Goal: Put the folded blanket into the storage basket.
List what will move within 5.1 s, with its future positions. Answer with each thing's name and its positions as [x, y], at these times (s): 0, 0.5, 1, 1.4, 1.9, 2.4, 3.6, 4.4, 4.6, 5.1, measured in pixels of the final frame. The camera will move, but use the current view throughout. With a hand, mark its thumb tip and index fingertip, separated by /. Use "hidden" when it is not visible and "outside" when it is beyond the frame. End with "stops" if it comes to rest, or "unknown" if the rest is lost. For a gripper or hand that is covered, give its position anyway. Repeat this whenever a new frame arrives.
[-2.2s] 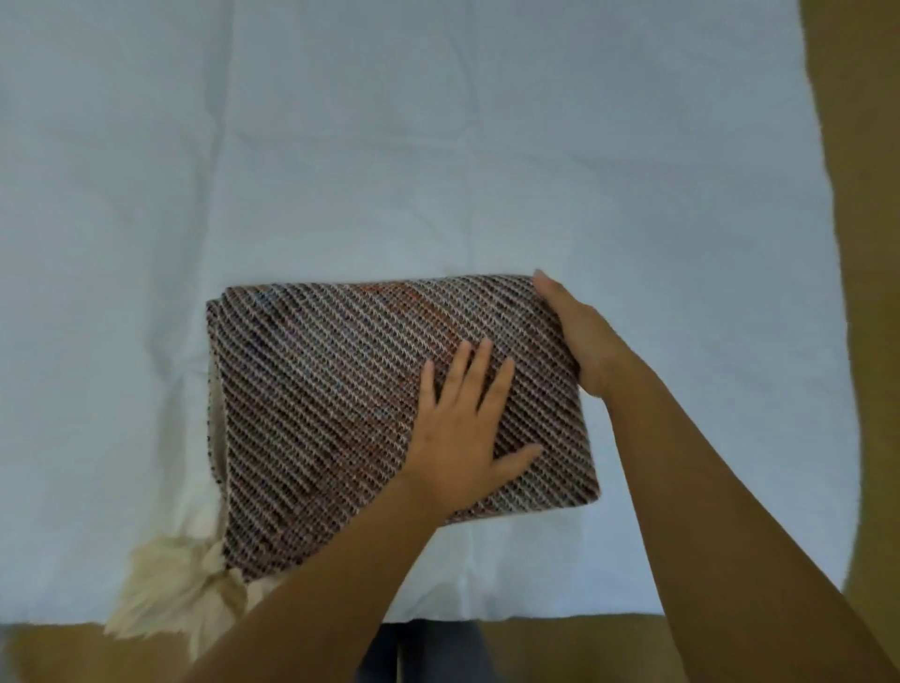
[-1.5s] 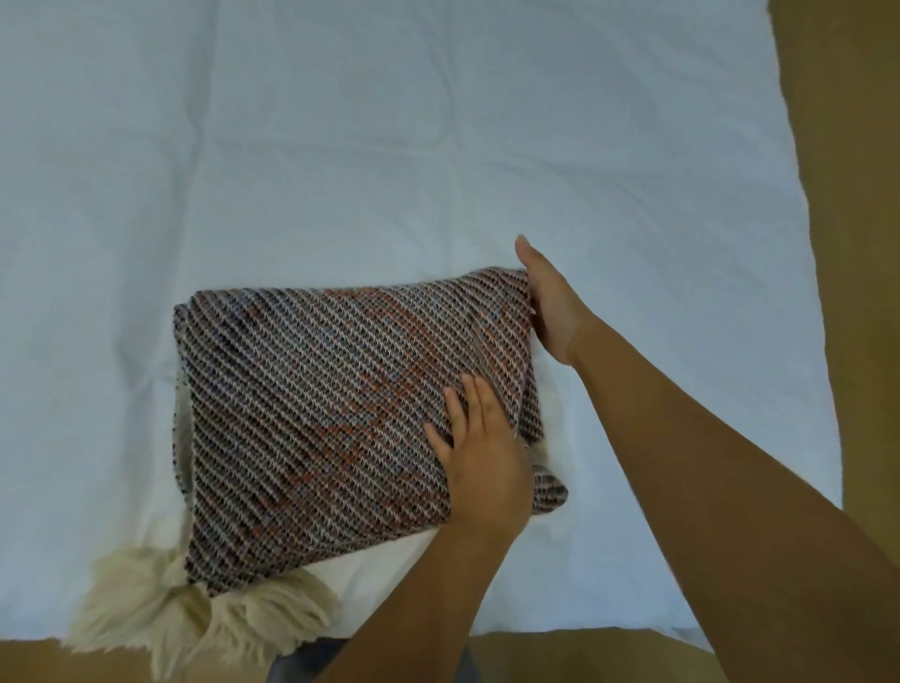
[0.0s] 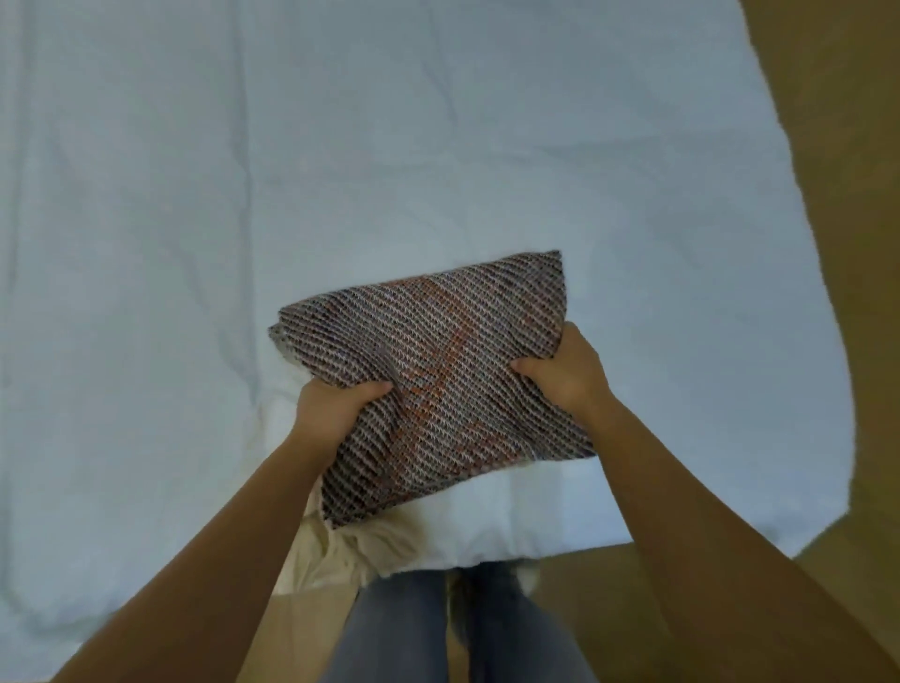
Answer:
brown woven blanket with tassels: [439, 380] outside outside outside outside hidden hidden hidden hidden hidden
left hand: [391, 382]/[363, 366] outside outside outside unknown
right hand: [508, 357]/[531, 334] outside outside outside unknown

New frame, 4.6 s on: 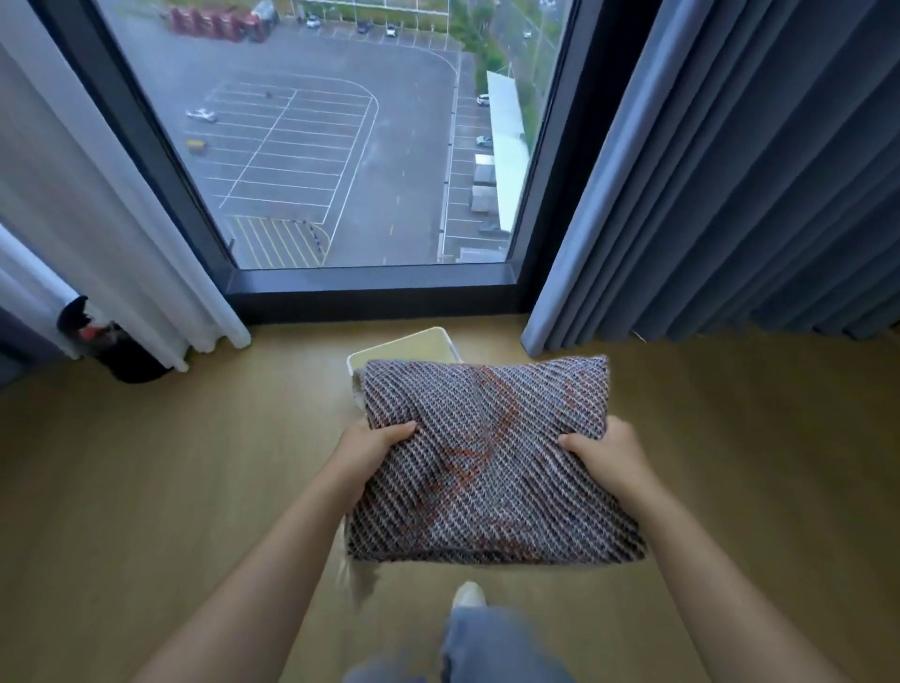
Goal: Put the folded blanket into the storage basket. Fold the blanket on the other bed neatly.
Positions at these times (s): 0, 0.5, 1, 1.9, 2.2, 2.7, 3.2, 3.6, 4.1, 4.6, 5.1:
brown woven blanket with tassels: [489, 460] [460, 288] [435, 318] [407, 371] [409, 381] [406, 372] [414, 370] [414, 370] [414, 370] hidden hidden
left hand: [418, 420]/[406, 418] [412, 282]/[406, 278] [402, 330]/[396, 331] [410, 395]/[391, 363] [405, 407]/[384, 373] [412, 403]/[400, 368] [415, 393]/[398, 369] [482, 326]/[481, 312] [718, 416]/[730, 404] outside unknown
right hand: [556, 434]/[566, 426] [498, 269]/[510, 266] [463, 310]/[468, 305] [431, 383]/[415, 351] [438, 398]/[421, 364] [418, 403]/[403, 368] [422, 388]/[415, 363] [487, 336]/[494, 324] [726, 454]/[757, 450] unknown

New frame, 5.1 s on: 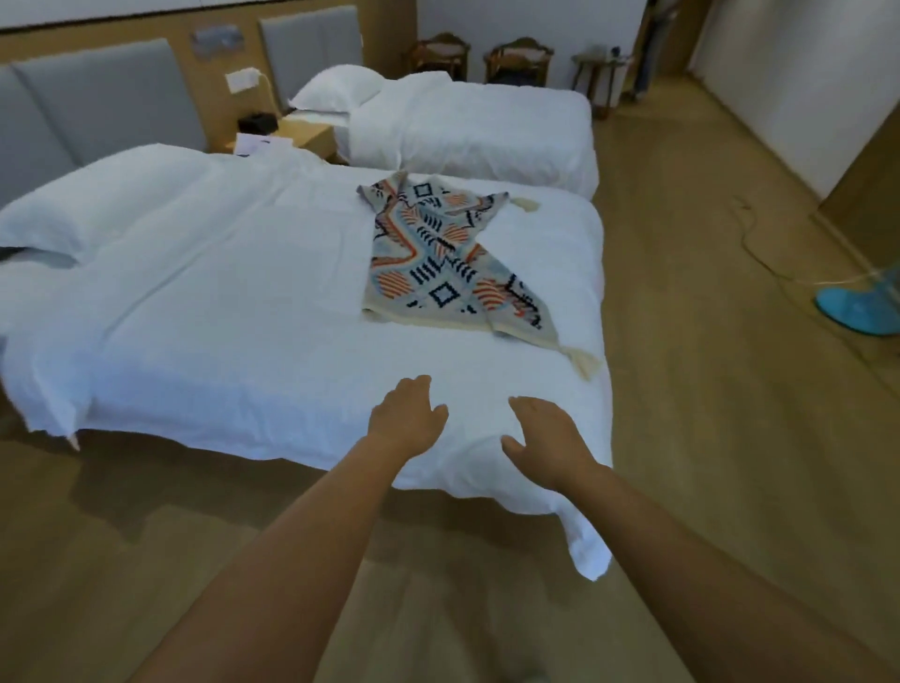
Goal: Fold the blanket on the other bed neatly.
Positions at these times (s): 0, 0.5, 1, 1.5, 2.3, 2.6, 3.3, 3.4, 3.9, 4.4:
geometric patterned blanket with tassels: [439, 258] [439, 258] [439, 258] [442, 259] [438, 270] [436, 271] [409, 270] [400, 271] stops
left hand: [443, 402]/[424, 373] [419, 318]/[403, 302] [370, 292]/[376, 314] [383, 285]/[385, 288] [402, 318]/[387, 317] [413, 308]/[406, 316] [270, 316]/[270, 313] [238, 315]/[237, 314] [365, 340]/[361, 332] [478, 323]/[475, 315]
right hand: [498, 429]/[509, 389] [490, 321]/[494, 300] [482, 318]/[490, 303] [480, 324]/[491, 324] [455, 330]/[458, 334] [456, 327]/[460, 334] [446, 332]/[446, 335] [444, 335]/[445, 339] [422, 337]/[422, 335] [524, 322]/[524, 320]

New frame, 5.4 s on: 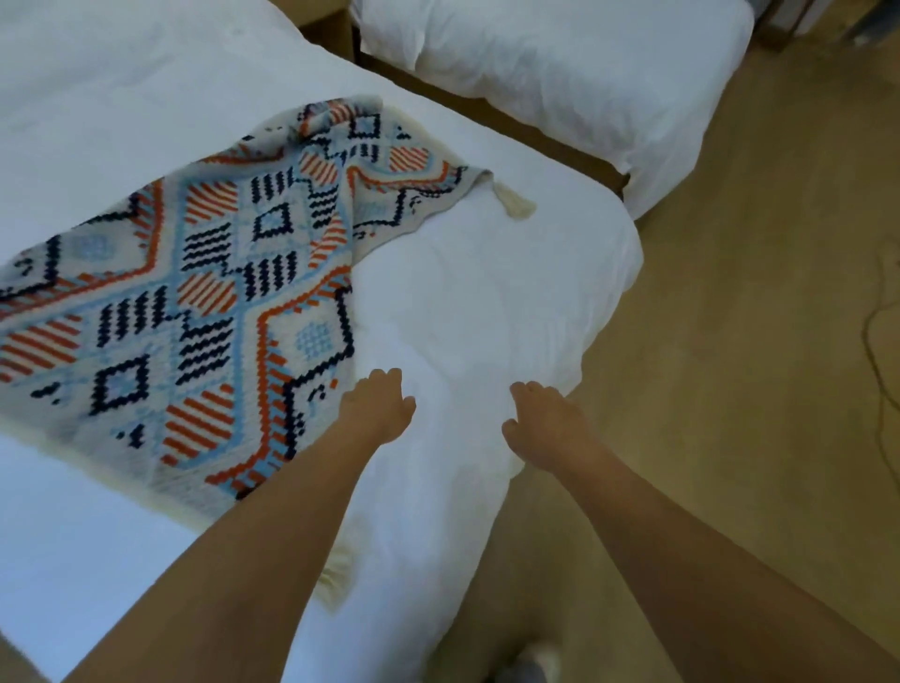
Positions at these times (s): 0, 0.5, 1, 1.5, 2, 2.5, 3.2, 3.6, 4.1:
geometric patterned blanket with tassels: [208, 293] [208, 293] [208, 293] [268, 237] [318, 234] [310, 242] [310, 242] [304, 242] [300, 248]
left hand: [410, 394]/[393, 373] [410, 298]/[390, 287] [405, 245]/[386, 230] [444, 242]/[438, 242] [509, 248]/[500, 248] [495, 246]/[481, 246] [342, 440]/[301, 424] [336, 496]/[314, 474] [260, 572]/[217, 569]
right hand: [513, 411]/[514, 393] [534, 274]/[528, 262] [497, 204]/[486, 189] [497, 175]/[492, 180] [544, 179]/[539, 186] [509, 198]/[506, 200] [381, 376]/[351, 372] [376, 386]/[354, 396] [364, 436]/[324, 436]

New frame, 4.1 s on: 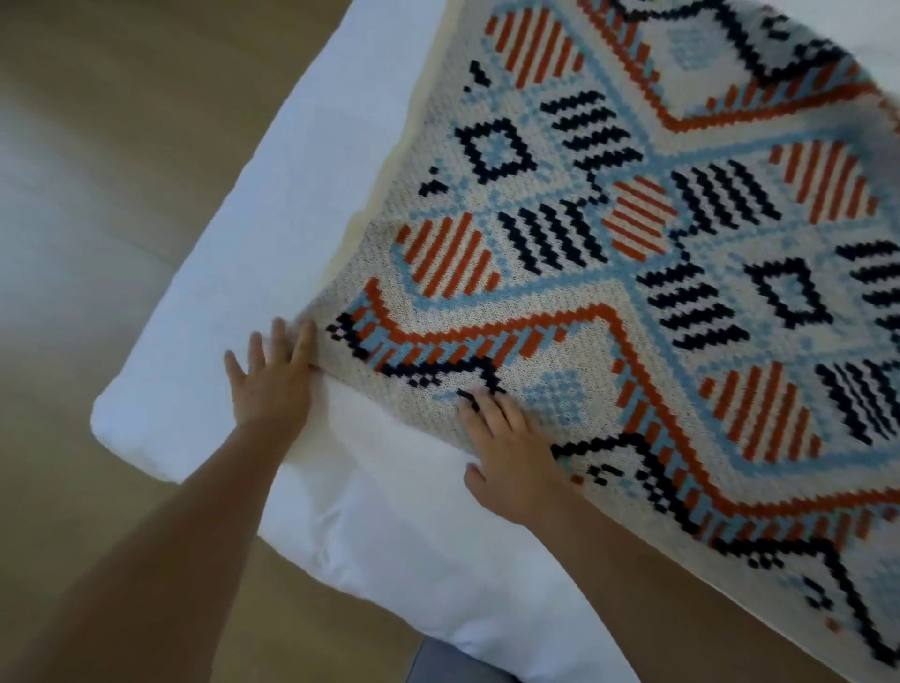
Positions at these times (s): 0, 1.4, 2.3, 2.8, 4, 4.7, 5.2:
geometric patterned blanket with tassels: [780, 293] [803, 292] [863, 291] outside outside outside outside
left hand: [301, 366]/[302, 320] outside outside outside outside outside outside
right hand: [467, 456]/[462, 397] outside outside outside outside outside outside

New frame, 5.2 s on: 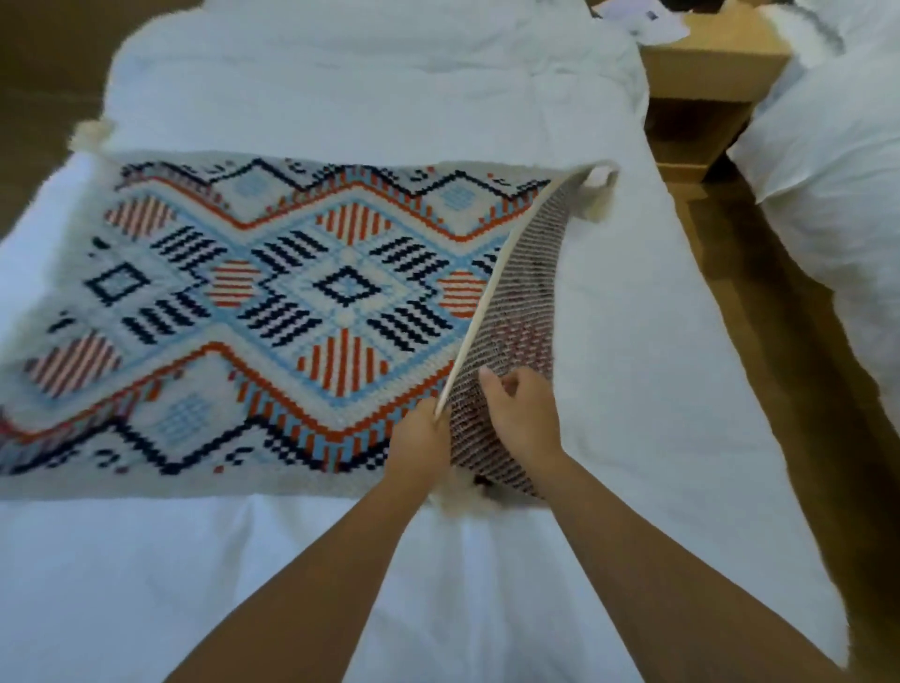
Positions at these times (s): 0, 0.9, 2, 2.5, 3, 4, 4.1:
geometric patterned blanket with tassels: [342, 289] [165, 324] [36, 323] [86, 317] outside [163, 238] [185, 252]
left hand: [445, 398]/[450, 418] outside outside outside outside [190, 180]/[215, 187] [181, 157]/[228, 162]
right hand: [483, 365]/[496, 394] [86, 363]/[98, 376] outside/[10, 381] outside/[12, 368] outside/[45, 340] [234, 203]/[261, 205] [204, 188]/[225, 188]

